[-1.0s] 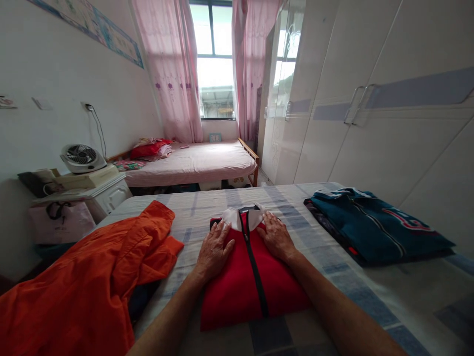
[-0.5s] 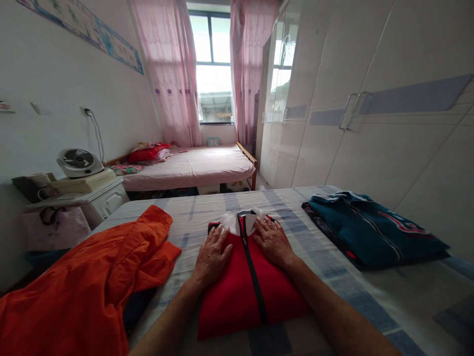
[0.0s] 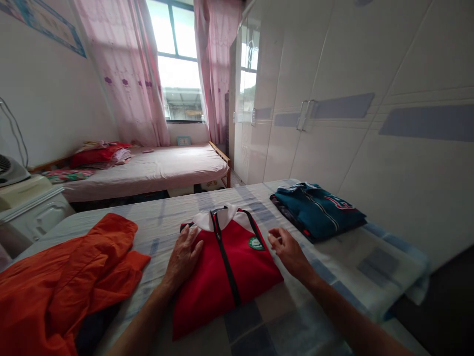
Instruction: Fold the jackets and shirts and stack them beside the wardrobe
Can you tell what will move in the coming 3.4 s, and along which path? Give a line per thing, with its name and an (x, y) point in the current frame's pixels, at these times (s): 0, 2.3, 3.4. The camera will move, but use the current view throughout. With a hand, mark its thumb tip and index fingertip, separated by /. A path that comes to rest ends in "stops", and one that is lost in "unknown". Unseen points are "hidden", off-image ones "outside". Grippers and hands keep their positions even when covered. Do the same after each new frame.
red and white zip jacket: (224, 265) (317, 203) (276, 198)
orange hooded jacket: (63, 282) (63, 282) outside
left hand: (201, 240)/(198, 227) (206, 270)/(210, 268) outside
right hand: (270, 234)/(268, 235) (338, 215)/(342, 213) (241, 251)/(241, 246)

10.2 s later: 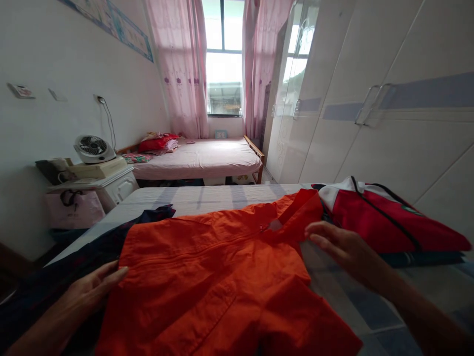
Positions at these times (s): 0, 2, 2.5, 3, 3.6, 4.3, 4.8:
orange hooded jacket: (222, 277) (237, 160) (243, 238) (252, 254) (251, 259) (245, 251) (244, 257)
left hand: (134, 267)/(129, 264) (161, 149)/(165, 147) (187, 249)/(188, 247) (175, 263)/(176, 249) (192, 217)/(184, 213) (191, 219)/(194, 209) (203, 280)/(206, 255)
right hand: (312, 240)/(305, 239) (309, 143)/(307, 143) (303, 224)/(301, 218) (337, 274)/(330, 271) (292, 209)/(291, 205) (277, 208)/(273, 198) (274, 252)/(269, 235)

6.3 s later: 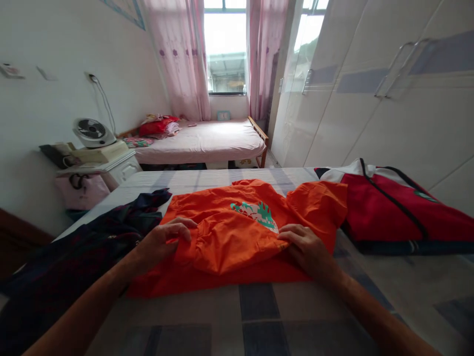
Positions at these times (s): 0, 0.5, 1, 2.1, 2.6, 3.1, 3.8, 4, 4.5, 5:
orange hooded jacket: (241, 237) (236, 236) (240, 237) (237, 239) (240, 242) (238, 242) (234, 242) (237, 245) stops
left hand: (187, 241)/(187, 244) (207, 255)/(214, 235) (208, 203)/(209, 194) (177, 213)/(183, 211) (171, 221)/(179, 215) (173, 225)/(181, 219) (159, 223)/(169, 218) (154, 217)/(165, 215) (179, 208)/(177, 215) (179, 207)/(176, 215)
right hand: (285, 241)/(277, 236) (263, 263)/(253, 237) (267, 188)/(265, 183) (279, 201)/(277, 201) (258, 188)/(255, 183) (246, 190)/(247, 195) (286, 252)/(275, 249) (289, 215)/(271, 210) (283, 194)/(275, 189) (286, 200)/(280, 198)

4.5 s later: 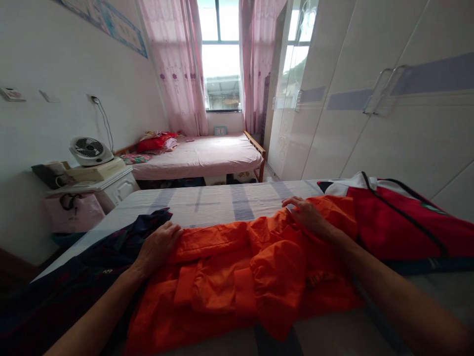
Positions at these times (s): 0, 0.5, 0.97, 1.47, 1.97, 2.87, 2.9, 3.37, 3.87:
orange hooded jacket: (248, 275) (245, 273) (247, 271) (254, 262) (254, 263) (251, 264) (252, 264) (249, 266) (252, 269)
left hand: (181, 231)/(179, 239) (181, 230)/(178, 238) (175, 251)/(189, 242) (252, 288)/(258, 275) (240, 290)/(252, 268) (225, 266)/(223, 244) stops
right hand: (290, 211)/(281, 206) (293, 216)/(286, 214) (294, 217)/(286, 216) (289, 222)/(281, 217) (292, 229)/(286, 231) (254, 240)/(250, 224) (254, 240)/(251, 224) (327, 211)/(341, 201) (328, 239)/(319, 230)

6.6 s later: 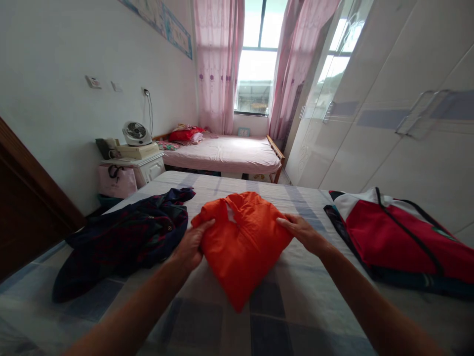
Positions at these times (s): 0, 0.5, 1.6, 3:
left hand: (217, 222)/(216, 216) (219, 202)/(215, 208) (243, 242)/(244, 225) (228, 214)/(227, 207)
right hand: (276, 219)/(275, 226) (282, 212)/(285, 214) (256, 233)/(261, 221) (249, 238)/(253, 223)

